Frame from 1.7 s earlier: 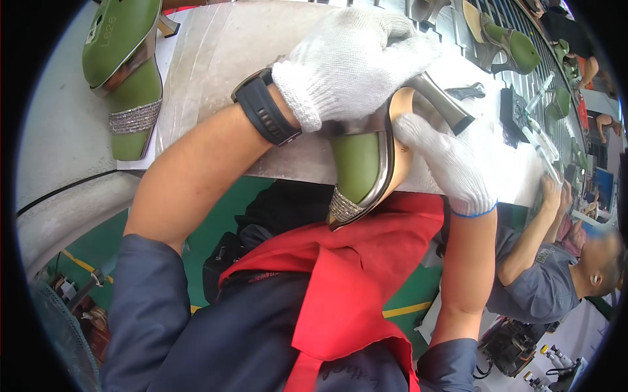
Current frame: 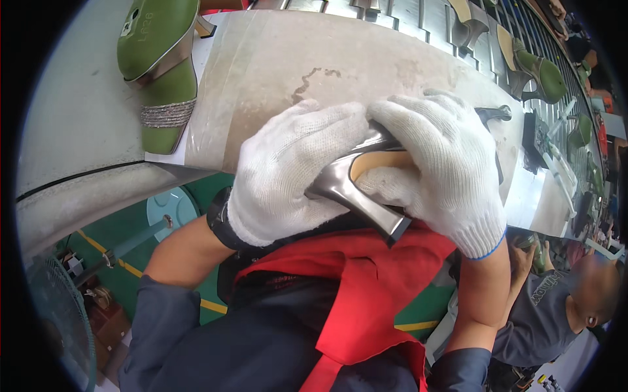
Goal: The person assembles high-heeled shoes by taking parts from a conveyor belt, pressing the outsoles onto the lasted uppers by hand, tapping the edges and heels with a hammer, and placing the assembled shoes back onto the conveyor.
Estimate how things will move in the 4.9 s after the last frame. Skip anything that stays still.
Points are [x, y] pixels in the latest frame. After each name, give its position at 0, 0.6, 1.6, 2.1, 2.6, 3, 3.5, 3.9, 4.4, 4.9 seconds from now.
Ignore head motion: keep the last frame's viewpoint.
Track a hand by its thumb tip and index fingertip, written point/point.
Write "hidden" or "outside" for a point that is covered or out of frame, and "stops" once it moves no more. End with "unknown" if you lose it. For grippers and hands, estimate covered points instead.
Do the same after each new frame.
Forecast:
silver high-heeled shoe on green last: [363, 171] [356, 168] [379, 234] [382, 231] [359, 129] [385, 125] [390, 126] [398, 128] stops
dark cobbler's hammer: [489, 118] [489, 118] [489, 118] [489, 118] [489, 118] [482, 131] [493, 155] [502, 154] [506, 97] [501, 156]
left hand: [351, 184]/[364, 121] [363, 192]/[365, 145] [339, 271]/[386, 211] [346, 276]/[381, 227] [314, 198]/[359, 117] [380, 153]/[427, 73] [370, 159]/[425, 79] [371, 165]/[425, 85] [372, 163]/[425, 88] [376, 153]/[427, 84]
right hand: [376, 178]/[381, 110] [380, 187]/[391, 144] [383, 247]/[376, 206] [348, 254]/[357, 234] [470, 160]/[476, 138] [487, 142]/[495, 108] [488, 139]/[458, 121] [473, 149]/[452, 130] [479, 92]/[467, 79] [460, 177]/[458, 130]

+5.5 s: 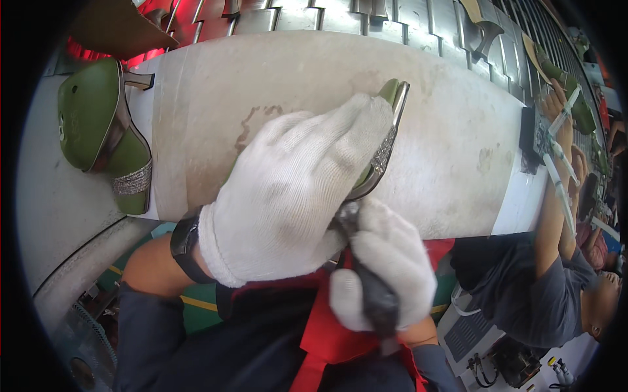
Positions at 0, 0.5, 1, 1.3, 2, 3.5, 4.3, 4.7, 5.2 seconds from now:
silver high-heeled shoe on green last: [343, 171] [320, 176] [327, 172] [326, 171] [361, 169] [421, 243] [326, 189] [323, 177] [323, 175]
dark cobbler's hammer: [373, 284] [355, 290] [360, 296] [346, 299] [485, 178] [510, 383] [405, 260] [416, 323] [403, 326]
left hand: [333, 198]/[384, 107] [304, 180]/[323, 123] [314, 182]/[335, 127] [310, 165]/[329, 120] [363, 185]/[374, 89] [462, 281]/[549, 255] [354, 233]/[360, 227] [344, 232]/[360, 231] [354, 240]/[365, 242]
right hand: [334, 268]/[345, 243] [320, 273]/[327, 245] [327, 282]/[321, 250] [312, 271]/[308, 246] [462, 164]/[435, 143] outside/[530, 377] [412, 253]/[402, 225] [385, 329]/[397, 293] [367, 326]/[382, 299]

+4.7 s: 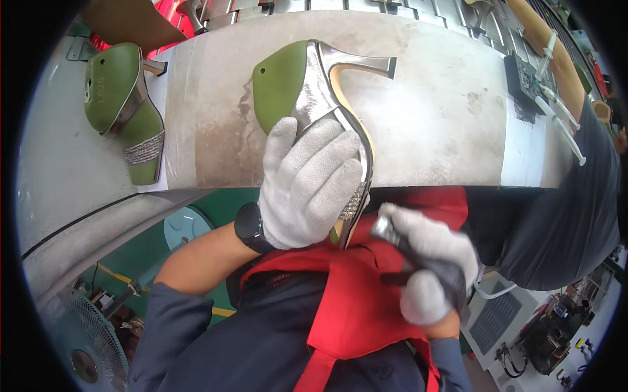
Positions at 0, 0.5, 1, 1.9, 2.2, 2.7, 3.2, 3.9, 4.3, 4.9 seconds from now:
silver high-heeled shoe on green last: [316, 120] [319, 131] [320, 136] [325, 137] [331, 138] [327, 139] [327, 122] [326, 113] stops
dark cobbler's hammer: [432, 267] [416, 262] [453, 176] [423, 71] [507, 78] [391, 57] [502, 231] [443, 210] [442, 216] [461, 207]
left hand: [345, 179]/[355, 162] [355, 185]/[361, 172] [352, 187]/[358, 182] [357, 189]/[365, 183] [360, 186]/[369, 182] [360, 190]/[366, 182] [356, 182]/[364, 164] [361, 174]/[367, 153] [361, 171]/[373, 152] [363, 176]/[368, 144]
right hand: [398, 277]/[405, 227] [377, 272]/[388, 232] [419, 200]/[417, 170] [386, 70]/[376, 76] [519, 34]/[486, 31] [373, 7]/[366, 23] [522, 216]/[501, 168] [478, 183]/[438, 169] [462, 184]/[423, 168] [440, 186]/[431, 167]

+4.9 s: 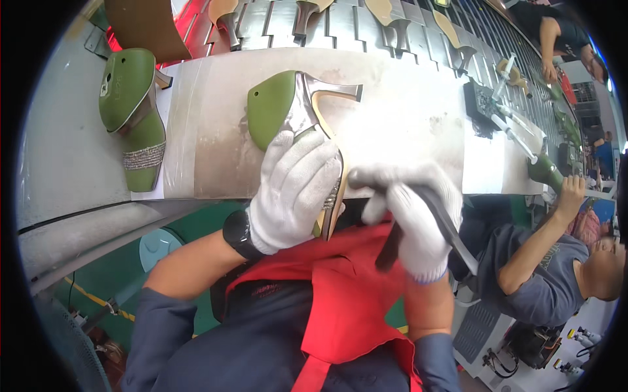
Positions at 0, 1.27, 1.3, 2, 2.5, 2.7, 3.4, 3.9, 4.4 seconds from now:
silver high-heeled shoe on green last: [299, 135] [292, 12] stops
silver high-heeled shoe on green last: [134, 115] [134, 115] [134, 115] [290, 158] [299, 167] [300, 168] [297, 158] [244, 70] outside
dark cobbler's hammer: [412, 204] [413, 111] [413, 111] [395, 244] [379, 212] [375, 211] [427, 134] [424, 132] [424, 129]
left hand: [331, 188]/[334, 159] [226, 158]/[174, 110] [182, 148]/[121, 120] [277, 127]/[296, 112] [291, 137]/[307, 120] [294, 144]/[308, 124] [291, 128]/[304, 112] [255, 41]/[253, 20] outside
right hand: [393, 189]/[385, 174] [318, 39]/[332, 25] [340, 54]/[350, 36] [371, 238]/[387, 205] [362, 238]/[369, 191] [358, 237]/[367, 195] [436, 135]/[428, 104] [433, 140]/[430, 112] [431, 137]/[430, 110]

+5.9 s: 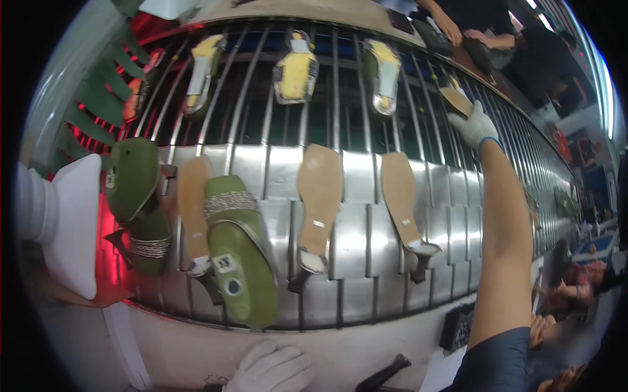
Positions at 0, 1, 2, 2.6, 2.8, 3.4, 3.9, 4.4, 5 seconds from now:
lasted upper with yellow glued bottom: [456, 98] outside outside outside outside outside hidden hidden hidden
left hand: outside/[312, 372] outside outside/[184, 366] outside/[192, 364] outside/[191, 362] outside unknown
right hand: [451, 114]/[476, 103] outside/[273, 387] outside outside/[290, 385] outside outside outside outside outside

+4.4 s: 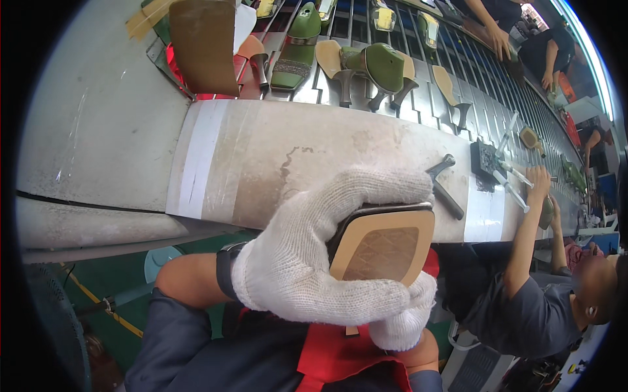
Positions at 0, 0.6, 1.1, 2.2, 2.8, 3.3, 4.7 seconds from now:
tan outsole with silver heel: [378, 260] [391, 260] [420, 241] [376, 284] [325, 277] [346, 218] [391, 216]
lasted upper with yellow glued bottom: [361, 220] [375, 226] [389, 216] [371, 247] [344, 241] [360, 175] [373, 200]
left hand: [388, 301]/[408, 184] [397, 275]/[423, 189] [418, 136]/[442, 151] [369, 252]/[378, 225] [339, 224]/[341, 196] [301, 211]/[312, 187] [397, 174]/[409, 165]
right hand: [354, 288]/[344, 288] [378, 279]/[359, 269] [432, 239]/[396, 228] [362, 295]/[357, 289] [324, 300]/[339, 294] [359, 228]/[369, 221] [388, 219]/[402, 182]

